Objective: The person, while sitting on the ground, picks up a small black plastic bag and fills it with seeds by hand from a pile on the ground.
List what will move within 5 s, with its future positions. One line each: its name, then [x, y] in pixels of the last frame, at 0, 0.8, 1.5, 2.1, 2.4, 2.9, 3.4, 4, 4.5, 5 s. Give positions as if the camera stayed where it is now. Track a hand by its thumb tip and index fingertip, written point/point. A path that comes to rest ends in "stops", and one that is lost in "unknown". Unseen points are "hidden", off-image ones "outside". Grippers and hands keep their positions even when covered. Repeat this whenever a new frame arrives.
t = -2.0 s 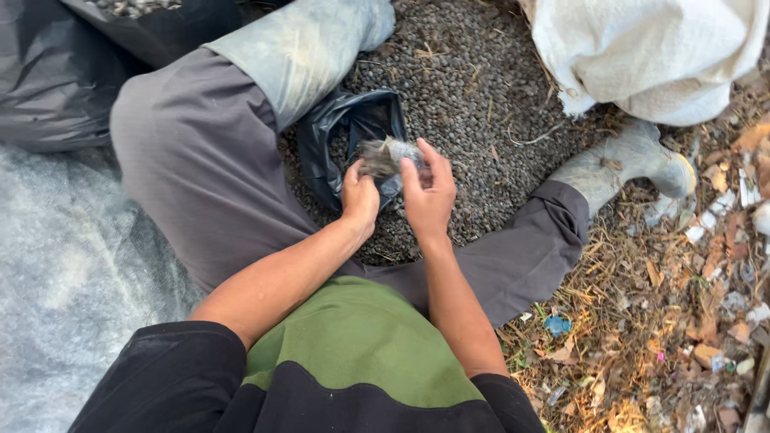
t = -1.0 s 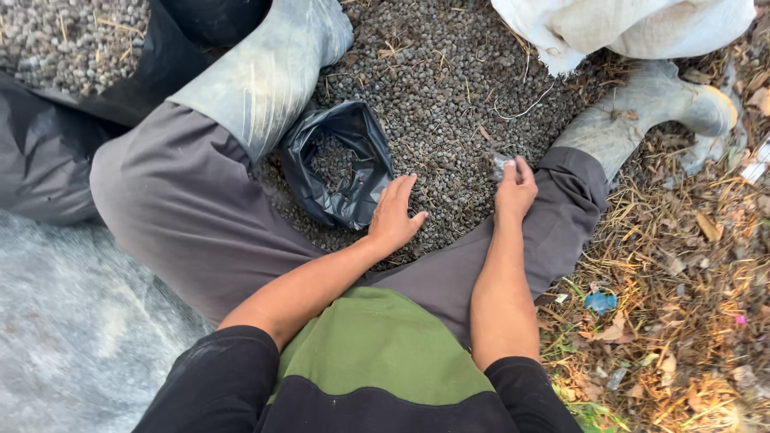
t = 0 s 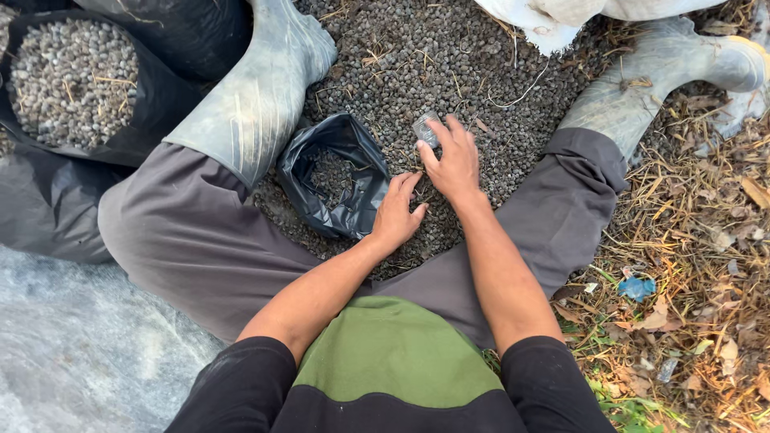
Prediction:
small clear plastic cup: [428, 129] [501, 157] [471, 167] [490, 162] [492, 164] [373, 170] [504, 167] [460, 190] [470, 184] [461, 175]
left hand: [426, 207]/[419, 173] [420, 187]/[415, 169] [461, 175]/[461, 155] [404, 226]/[406, 214] [423, 230]/[421, 218] [423, 238]/[419, 225] [425, 229]/[416, 202] [449, 210]/[438, 187] [436, 218]/[430, 192] [432, 232]/[429, 216]
right hand: [420, 149]/[430, 122] [499, 158]/[508, 142] [481, 162]/[476, 150] [513, 158]/[500, 143] [511, 161]/[504, 148] [374, 179]/[378, 153] [509, 160]/[517, 149] [471, 180]/[469, 170] [490, 176]/[478, 166] [479, 169]/[475, 158]

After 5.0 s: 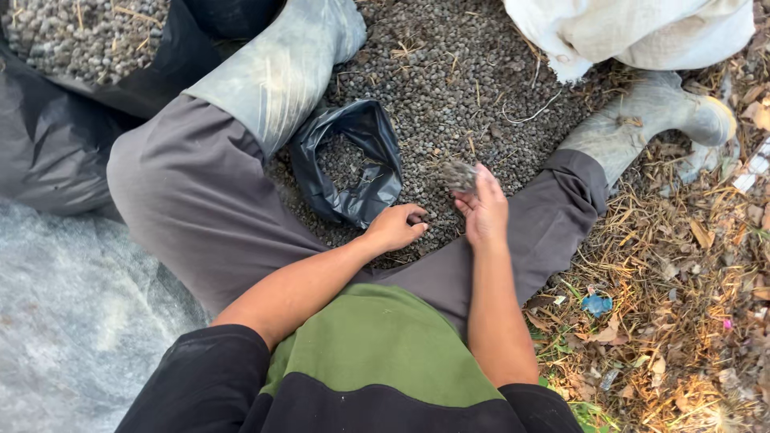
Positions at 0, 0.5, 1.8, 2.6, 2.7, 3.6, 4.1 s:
small clear plastic cup: [461, 178] [411, 152] [445, 191] [461, 171] [423, 172] [509, 172] [455, 173]
left hand: [426, 228]/[423, 213] [422, 226]/[418, 216] [432, 231]/[442, 198] [431, 219]/[432, 209] [429, 222]/[429, 212] [426, 215]/[418, 184] [427, 219]/[421, 183]
right hand: [481, 175]/[476, 164] [414, 163]/[422, 144] [452, 187]/[450, 176] [478, 167]/[479, 158] [433, 169]/[439, 153] [524, 163]/[532, 160] [466, 170]/[465, 159]

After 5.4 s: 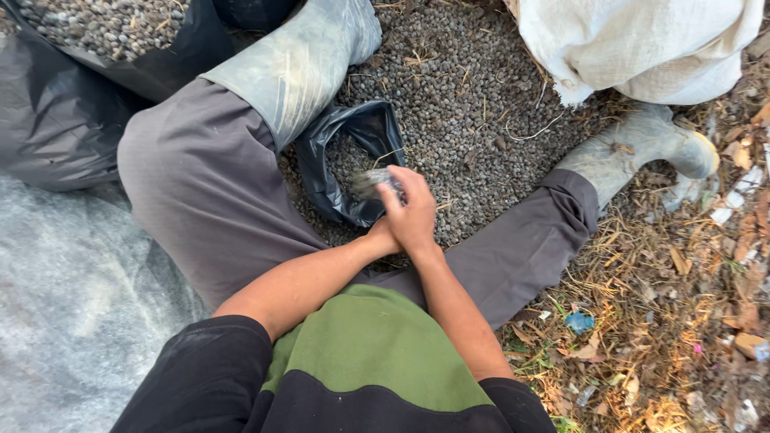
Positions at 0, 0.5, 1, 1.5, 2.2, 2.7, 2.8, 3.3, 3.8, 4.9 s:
small clear plastic cup: [378, 182] [498, 188] [481, 192] [444, 202] [470, 200] [497, 191] [478, 182] [438, 145] [514, 188] [446, 195]
left hand: [422, 232]/[421, 219] [421, 222]/[422, 220] [420, 219]/[421, 201] [423, 221]/[426, 202] [426, 216]/[430, 206] [428, 216]/[431, 208] [428, 216]/[431, 208] [427, 215]/[427, 207] [430, 221]/[423, 185] [436, 228]/[440, 201]
right hand: [387, 185]/[396, 168] [501, 184]/[512, 176] [492, 190]/[497, 183] [450, 198]/[451, 187] [489, 194]/[477, 188] [515, 190]/[506, 183] [496, 182]/[493, 173] [443, 156]/[456, 139] [522, 184]/[530, 182] [467, 193]/[461, 185]

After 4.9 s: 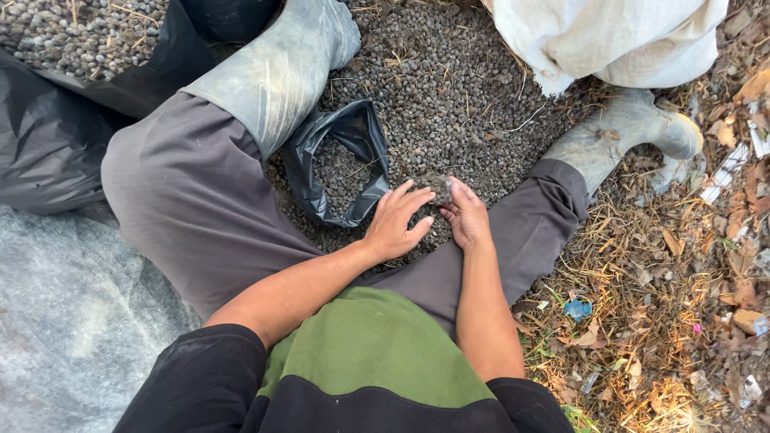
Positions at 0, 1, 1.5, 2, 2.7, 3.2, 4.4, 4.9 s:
small clear plastic cup: [436, 190] [381, 139] [523, 174] [464, 173] [444, 193] [443, 178] [473, 175] [442, 195]
left hand: [427, 223]/[430, 196] [421, 225]/[416, 215] [422, 212]/[419, 191] [423, 220]/[414, 187] [431, 227]/[435, 200] [424, 230]/[424, 217] [420, 226]/[413, 193] [424, 239]/[422, 200]
right hand: [456, 186]/[450, 179] [383, 146]/[393, 127] [530, 168]/[538, 166] [474, 167]/[475, 159] [460, 190]/[453, 183] [455, 176]/[454, 170] [476, 175]/[482, 165] [453, 190]/[451, 182]

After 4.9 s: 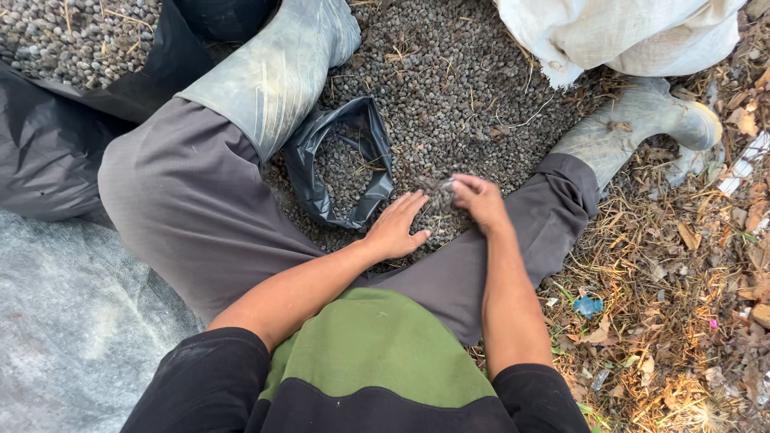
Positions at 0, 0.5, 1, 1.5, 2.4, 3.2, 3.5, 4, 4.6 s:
small clear plastic cup: [444, 189] [446, 188] [451, 169] [400, 154] [446, 179] [475, 171] [386, 159] [471, 158] [464, 166]
left hand: [426, 234]/[424, 194] [432, 220]/[430, 198] [428, 222]/[427, 209] [426, 220]/[426, 206] [428, 228]/[419, 191] [427, 222]/[427, 210] [422, 224]/[419, 208] [420, 217]/[418, 195] [427, 225]/[413, 186]
right hand: [455, 183]/[453, 176] [469, 182]/[461, 176] [471, 166]/[468, 160] [404, 163]/[414, 144] [456, 173]/[453, 164] [491, 170]/[486, 161] [406, 156]/[411, 144] [477, 158]/[486, 147] [475, 159]/[476, 151]

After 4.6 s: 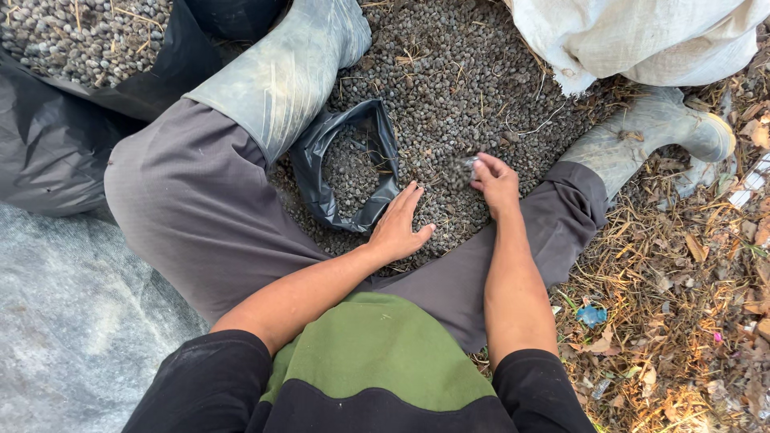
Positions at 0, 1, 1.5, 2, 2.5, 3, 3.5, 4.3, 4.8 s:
small clear plastic cup: [470, 168] [473, 192] [454, 165] [448, 159] [498, 169] [445, 192] [459, 193] [403, 176] [508, 178]
left hand: [432, 228]/[419, 188] [435, 231]/[435, 209] [431, 239]/[431, 214] [427, 234]/[427, 211] [428, 233]/[421, 195] [429, 243]/[429, 205] [445, 245]/[446, 210] [425, 235]/[423, 209] [428, 230]/[423, 195]
right hand: [482, 162]/[484, 154] [493, 188]/[484, 182] [466, 167]/[469, 159] [456, 161]/[464, 148] [506, 163]/[514, 159] [454, 187]/[451, 178] [480, 191]/[473, 182] [411, 178]/[420, 163] [518, 175]/[525, 171]

